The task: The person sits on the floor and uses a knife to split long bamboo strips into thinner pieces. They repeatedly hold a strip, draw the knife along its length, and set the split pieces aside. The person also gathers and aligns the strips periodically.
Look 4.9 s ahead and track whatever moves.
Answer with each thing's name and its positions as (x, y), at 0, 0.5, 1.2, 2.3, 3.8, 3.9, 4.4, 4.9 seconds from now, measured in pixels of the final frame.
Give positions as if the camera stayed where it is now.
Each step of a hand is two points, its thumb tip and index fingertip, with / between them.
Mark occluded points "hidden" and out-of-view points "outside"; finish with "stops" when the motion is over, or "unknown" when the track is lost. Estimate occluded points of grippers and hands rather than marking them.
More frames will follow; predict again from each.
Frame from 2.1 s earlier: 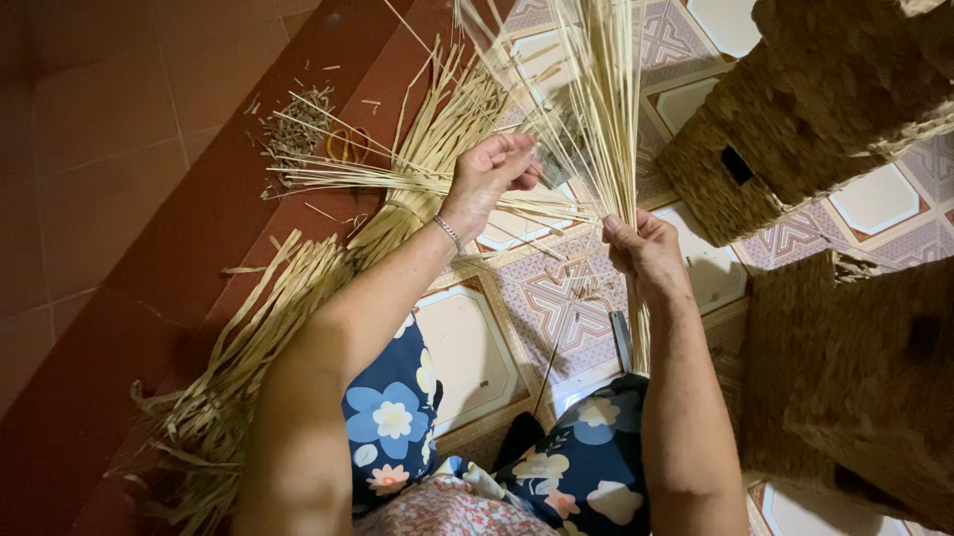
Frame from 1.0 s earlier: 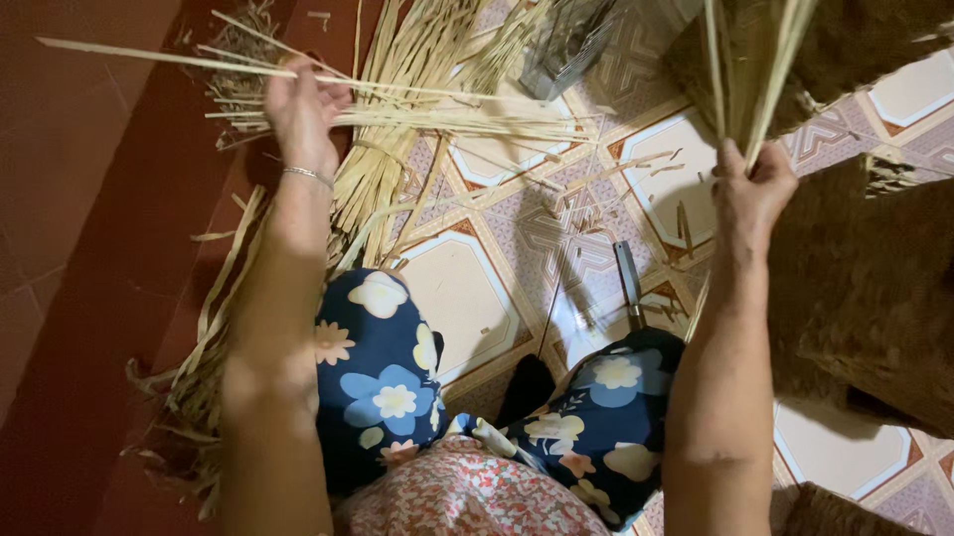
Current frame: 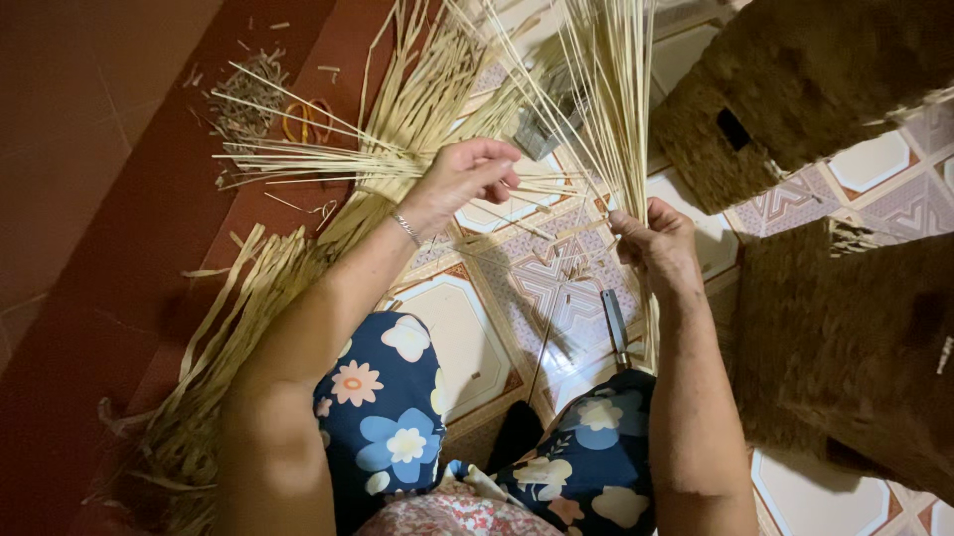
bundle of thin bamboo strips: (629, 164) (611, 171) (642, 173) (689, 188) (635, 178) (631, 177) (652, 191) (660, 214)
few thin bamboo strips: (540, 104) (489, 97) (468, 100) (364, 72) hidden hidden hidden hidden
left hand: (503, 161)/(513, 154) (495, 99)/(501, 105) (489, 105)/(496, 100) (370, 63)/(388, 74) (428, 184)/(432, 186) (458, 181)/(463, 181) (544, 132)/(546, 125) (478, 78)/(489, 70)
right hand: (613, 216)/(621, 220) (610, 227)/(613, 234) (617, 211)/(616, 216) (667, 217)/(663, 222) (638, 211)/(631, 224) (633, 216)/(633, 227) (652, 239)/(662, 245) (678, 267)/(685, 268)

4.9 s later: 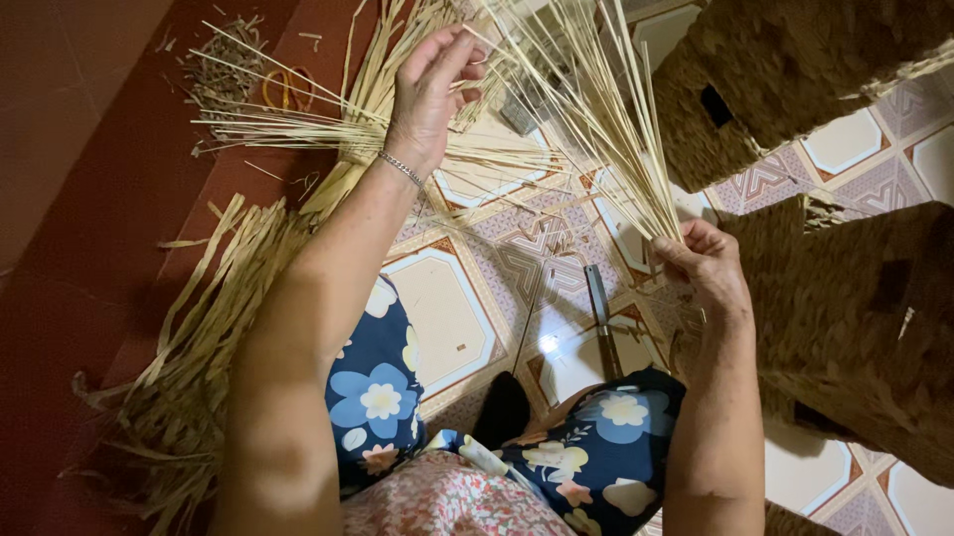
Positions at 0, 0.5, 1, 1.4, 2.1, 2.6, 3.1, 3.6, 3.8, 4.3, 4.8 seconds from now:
bundle of thin bamboo strips: (644, 186) (664, 202) (678, 209) (763, 215) (625, 188) (635, 185) (753, 197) (778, 201) (737, 199) (658, 192) (655, 200)
thin bamboo strip: (499, 52) (493, 81) (424, 81) (343, 85) (520, 154) (553, 139) hidden hidden hidden hidden hidden
left hand: (464, 40)/(475, 34) (402, 25)/(409, 27) outside (215, 16)/(226, 16) (320, 28)/(327, 23) (554, 152)/(562, 151) (403, 81)/(408, 80) (398, 133)/(399, 142) (426, 153)/(427, 151) (576, 167)/(576, 155) (530, 82)/(523, 73)
right hand: (660, 239)/(667, 240) (679, 245)/(679, 251) (689, 246)/(684, 257) (725, 239)/(728, 257) (602, 222)/(593, 226) (597, 214)/(600, 218) (729, 202)/(724, 209) (765, 221)/(752, 234) (732, 219)/(714, 229) (659, 228)/(665, 235) (667, 245)/(676, 249)

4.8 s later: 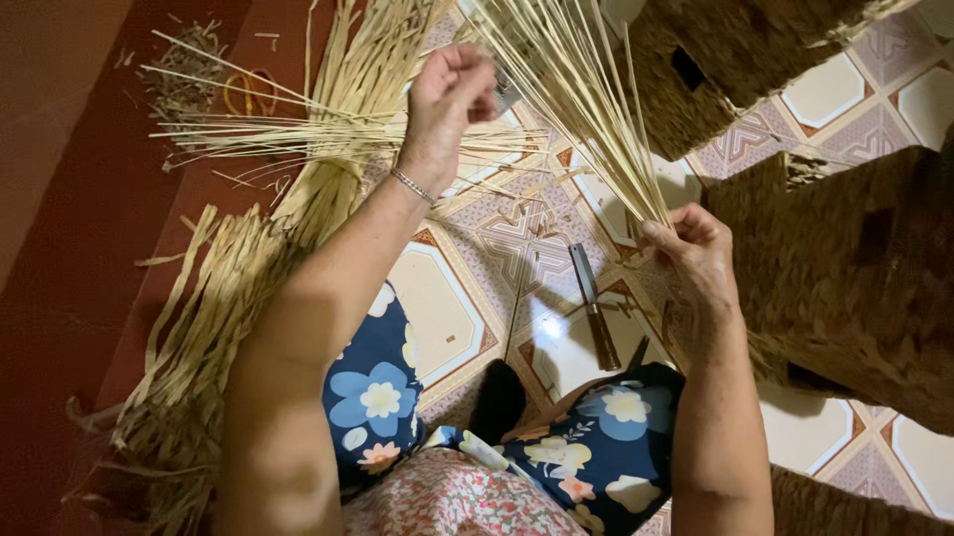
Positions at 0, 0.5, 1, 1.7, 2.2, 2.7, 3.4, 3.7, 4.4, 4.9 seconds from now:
bundle of thin bamboo strips: (632, 179) (616, 193) (617, 194) (665, 183) (629, 180) (662, 171) (657, 151) (639, 152) (678, 207) (653, 227)
thin bamboo strip: hidden (501, 98) (500, 92) (436, 83) (484, 76) (401, 64) hidden hidden hidden hidden
left hand: (492, 70)/(484, 61) (461, 46)/(462, 49) (457, 55)/(458, 50) (336, 17)/(338, 15) (459, 62)/(474, 64) (351, 32)/(373, 39) (366, 123)/(375, 133) (419, 144)/(424, 142) (561, 94)/(568, 85) (542, 58)/(541, 57)
right hand: (648, 223)/(657, 226) (641, 235)/(649, 235) (646, 233)/(650, 237) (659, 223)/(658, 230) (631, 216)/(624, 228) (659, 205)/(651, 215) (653, 175)/(635, 187) (643, 190)/(636, 201) (688, 257)/(698, 257) (674, 276)/(680, 275)

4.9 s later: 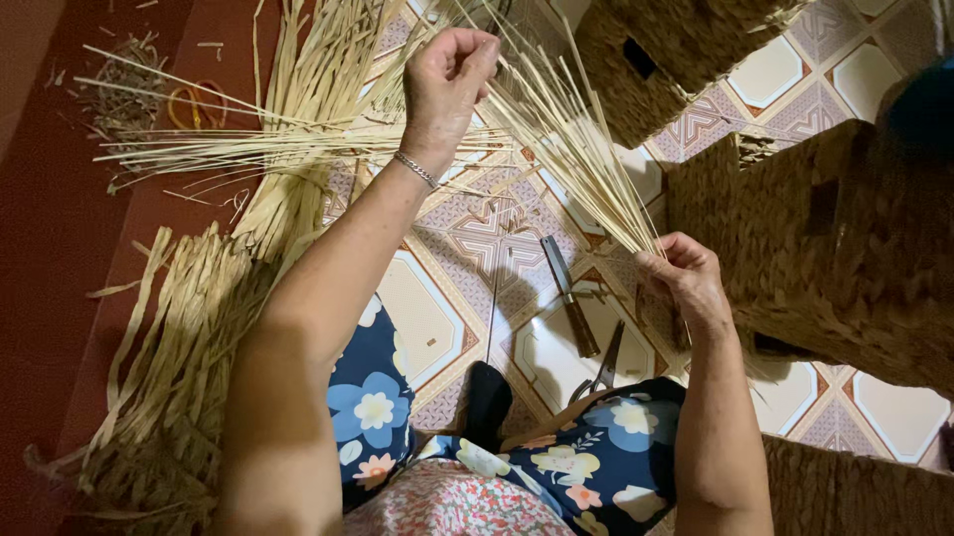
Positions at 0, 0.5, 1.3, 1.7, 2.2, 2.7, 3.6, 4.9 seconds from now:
bundle of thin bamboo strips: (620, 208) (641, 201) (606, 209) (665, 188) (656, 173) (606, 131) (616, 161) (627, 164)
thin bamboo strip: (537, 101) (467, 78) (473, 93) (437, 67) (301, 97) hidden hidden hidden
left hand: (492, 46)/(492, 45) (323, 0)/(329, 4) (444, 67)/(454, 70) (267, 21)/(278, 19) (280, 80)/(290, 80) (286, 146)/(304, 151) (442, 81)/(451, 75) (321, 7)/(355, 25)
right hand: (643, 255)/(650, 254) (665, 246)/(662, 252) (644, 250)/(641, 255) (678, 231)/(673, 239) (669, 202)/(660, 216) (614, 168)/(609, 178) (624, 198)/(624, 202) (637, 200)/(637, 204)

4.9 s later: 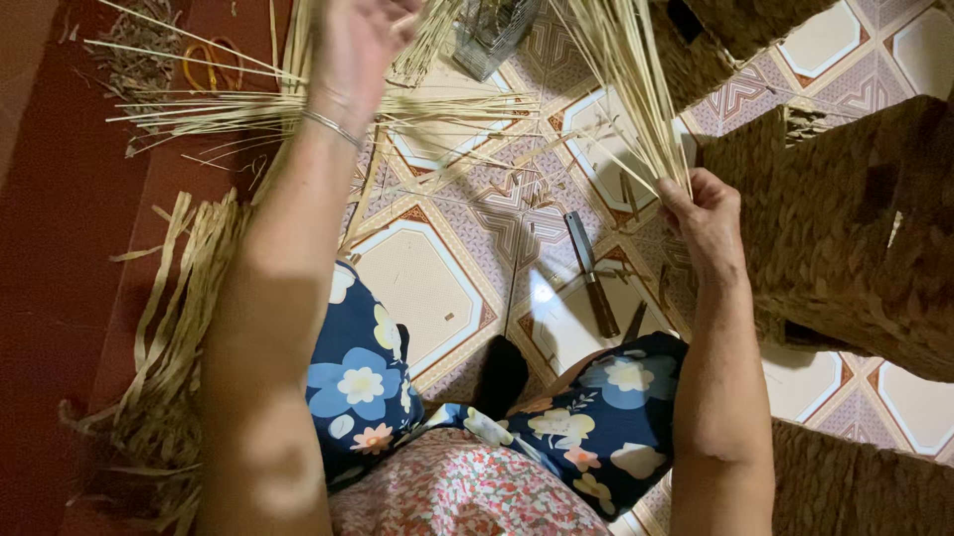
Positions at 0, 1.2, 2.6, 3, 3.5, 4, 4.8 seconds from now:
bundle of thin bamboo strips: (659, 146) (727, 126) (587, 120) (565, 123) (574, 123) (581, 112) (589, 122)
left hand: outside (272, 14)/(280, 22) unknown
right hand: (667, 185)/(666, 189) (712, 150)/(710, 162) (548, 144)/(553, 134) (524, 162)/(524, 137) (521, 171)/(518, 162) (514, 188)/(520, 168) (609, 174)/(602, 167)

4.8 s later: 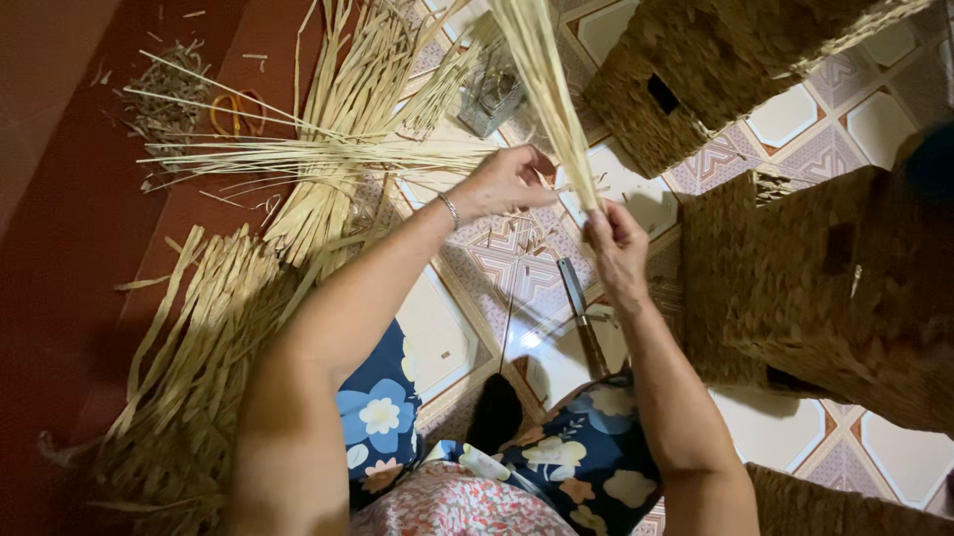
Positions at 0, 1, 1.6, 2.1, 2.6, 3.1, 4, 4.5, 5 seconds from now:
bundle of thin bamboo strips: (574, 164) (594, 210) (632, 216) (617, 220) (696, 223) (679, 213) (633, 228) stops
thin bamboo strip: hidden (502, 119) (416, 102) (509, 121) (370, 83) (280, 122) hidden hidden hidden
left hand: (553, 192)/(548, 173) (454, 60)/(456, 77) (306, 37)/(306, 36) (476, 85)/(488, 98) (329, 56)/(339, 64) (317, 116)/(284, 122) (469, 85)/(470, 70) (488, 85)/(492, 87) (465, 71)/(470, 72)
right hand: (593, 209)/(586, 204) (622, 252)/(621, 243) (651, 250)/(648, 245) (637, 253)/(635, 248) (701, 255)/(698, 255) (690, 249)/(685, 247) (664, 266)/(663, 262) stops

